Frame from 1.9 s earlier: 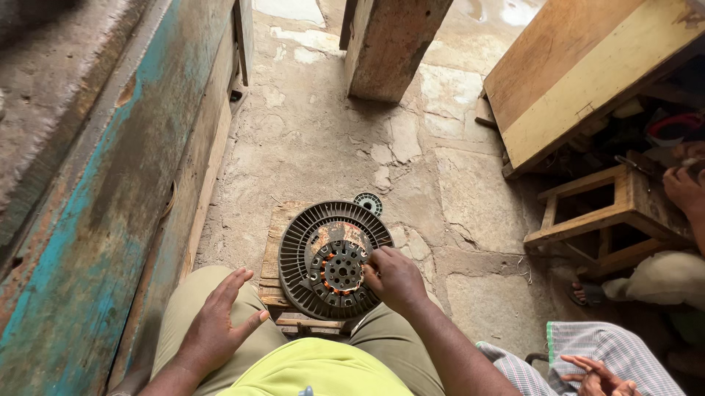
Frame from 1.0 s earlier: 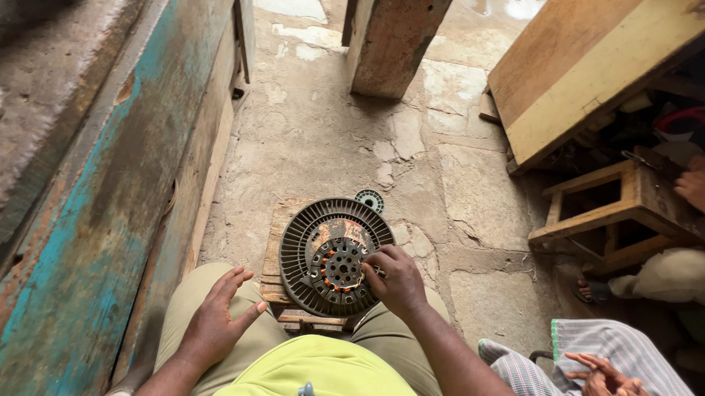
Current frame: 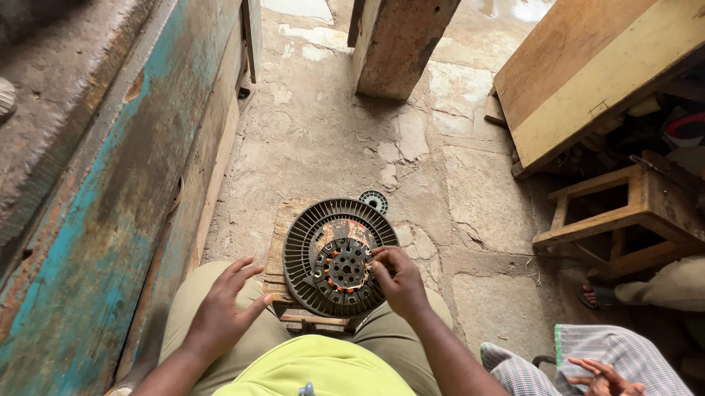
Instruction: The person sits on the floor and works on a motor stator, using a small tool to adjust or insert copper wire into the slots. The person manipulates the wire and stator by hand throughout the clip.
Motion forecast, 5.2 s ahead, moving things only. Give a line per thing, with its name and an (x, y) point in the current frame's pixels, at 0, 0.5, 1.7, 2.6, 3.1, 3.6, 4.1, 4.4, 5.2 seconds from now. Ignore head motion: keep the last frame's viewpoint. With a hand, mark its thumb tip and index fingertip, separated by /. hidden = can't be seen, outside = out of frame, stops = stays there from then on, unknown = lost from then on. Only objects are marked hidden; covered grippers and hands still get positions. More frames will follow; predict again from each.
thin lacing tool with white thread: (370, 263) (383, 276) (363, 260) (373, 266) (365, 268) (367, 280) (364, 280) (388, 288) (359, 272)
left hand: (272, 297)/(261, 265) (342, 298)/(352, 270) (317, 326)/(319, 267) (317, 324)/(319, 262) (316, 323)/(318, 262) (316, 324)/(317, 260) (316, 324)/(317, 260) (318, 321)/(319, 259) (307, 320)/(310, 258)
right hand: (375, 263)/(375, 265) (404, 291)/(395, 285) (365, 270)/(370, 265) (378, 257)/(381, 255) (371, 268)/(372, 259) (375, 286)/(377, 291) (365, 287)/(368, 287) (425, 307)/(413, 301) (361, 276)/(363, 270)

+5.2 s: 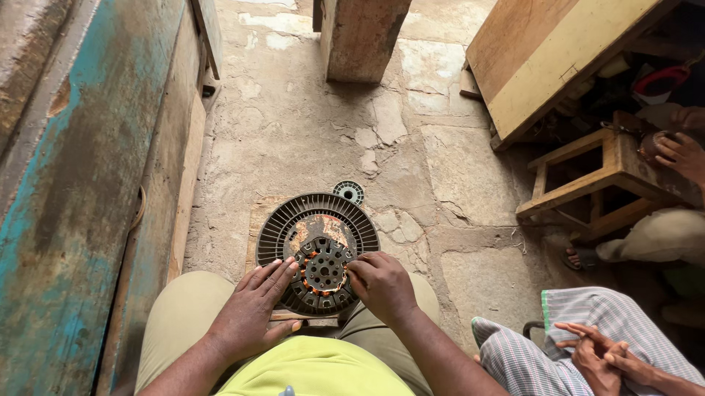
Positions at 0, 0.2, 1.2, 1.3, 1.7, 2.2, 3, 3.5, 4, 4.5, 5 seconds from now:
thin lacing tool with white thread: (347, 271) (350, 270) (359, 272) (354, 270) (360, 266) hidden hidden hidden (363, 275) (345, 276) (351, 277)
left hand: (299, 325)/(295, 262) (304, 326)/(296, 261) (307, 328)/(302, 262) (308, 328)/(301, 262) (307, 326)/(302, 261) (308, 309)/(315, 269) (341, 282)/(340, 272) (353, 278)/(354, 267) (319, 305)/(321, 282) (303, 322)/(315, 270) (302, 324)/(315, 273)
right hand: (349, 274)/(351, 267) (349, 275)/(357, 273) (366, 267)/(369, 261) (356, 277)/(361, 263) (365, 266)/(365, 261) (345, 277)/(344, 277) (342, 277)/(343, 275) (369, 283)/(370, 280) (414, 276)/(417, 267) (349, 279)/(351, 273) (360, 276)/(360, 267)

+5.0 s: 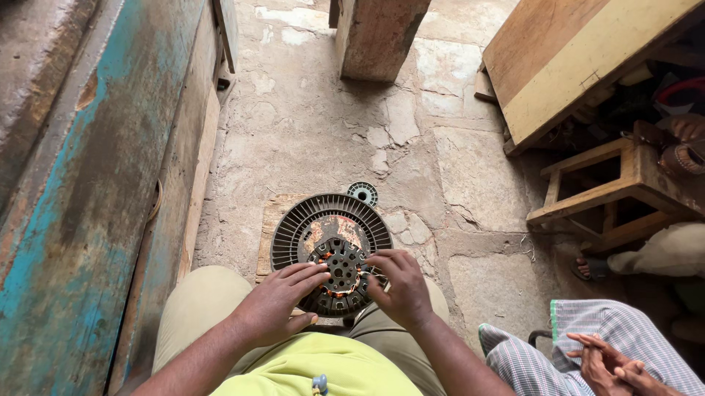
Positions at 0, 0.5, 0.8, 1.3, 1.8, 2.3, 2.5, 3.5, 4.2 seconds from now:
motor stator with copper windings: (339, 274) (337, 274) (337, 273) (323, 272) (342, 265) (349, 267) (351, 269) (346, 272) (344, 271)
thin lacing tool with white thread: (365, 276) (357, 277) (375, 268) (354, 272) (364, 273) (377, 264) (364, 266) (365, 273) (364, 276)
left hand: (315, 321)/(329, 271) (313, 320)/(327, 270) (312, 316)/(327, 271) (297, 312)/(312, 269) (358, 304)/(364, 269) (335, 264)/(327, 259) (332, 273)/(326, 262) (338, 311)/(368, 274) (345, 318)/(360, 251)
right hand: (373, 276)/(374, 267) (364, 280)/(367, 272) (382, 264)/(382, 260) (357, 283)/(360, 280) (374, 268)/(370, 269) (408, 254)/(403, 251) (483, 241)/(485, 240) (365, 279)/(369, 271) (366, 277)/(369, 270)

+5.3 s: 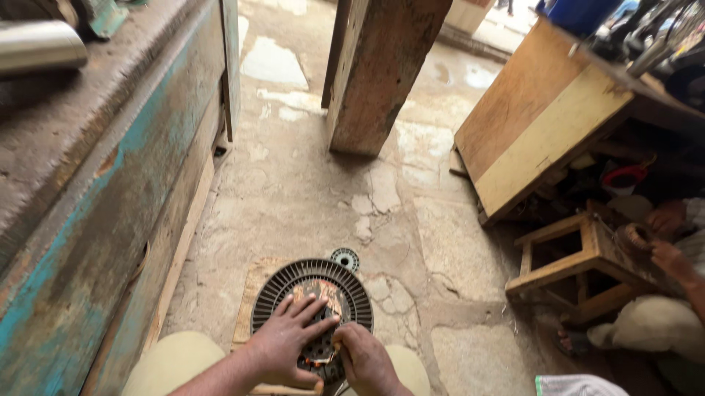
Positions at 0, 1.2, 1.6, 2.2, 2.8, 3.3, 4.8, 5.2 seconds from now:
thin lacing tool with white thread: (334, 352) (362, 340) (355, 347) (340, 335) (347, 343) (344, 347) (348, 340) (345, 334)
left hand: (317, 387)/(334, 317) (321, 384)/(339, 313) (325, 366)/(338, 314) (300, 393)/(318, 330) (297, 379)/(316, 326) stops
right hand: (341, 345)/(339, 338) (481, 337)/(475, 332) (494, 352)/(493, 344) (338, 365)/(344, 335) (347, 360)/(356, 336) (347, 354)/(354, 336) (351, 346)/(355, 333) (346, 341)/(349, 328)

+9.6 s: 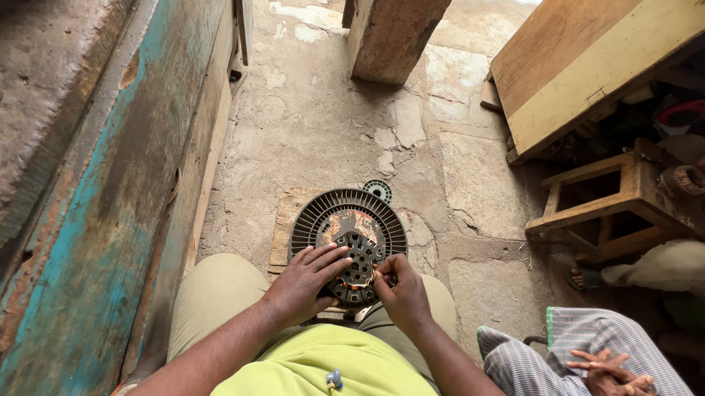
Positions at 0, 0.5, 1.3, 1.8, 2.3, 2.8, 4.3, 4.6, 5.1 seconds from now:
motor stator with copper windings: (354, 266) (354, 266) (343, 262) (348, 254) (354, 254) (351, 252) (365, 256) (364, 256) (359, 257)
thin lacing tool with white thread: (376, 272) (373, 273) (363, 272) (363, 272) (364, 273) (360, 279) (373, 276) (371, 277) (364, 278)
left hand: (333, 304)/(351, 256) (330, 305)/(349, 259) (330, 279)/(338, 257) (355, 281)/(355, 269) (364, 280)/(382, 249) (355, 276)/(381, 257) (377, 278)/(398, 254) (378, 292)/(397, 260) (366, 290)/(391, 243)
right hand: (376, 274)/(383, 273) (374, 274)/(384, 271) (366, 272)/(375, 269) (357, 274)/(367, 270) (366, 277)/(380, 275) (364, 279)/(379, 279) (369, 285)/(374, 278) (367, 285)/(376, 281) (364, 286)/(373, 285)

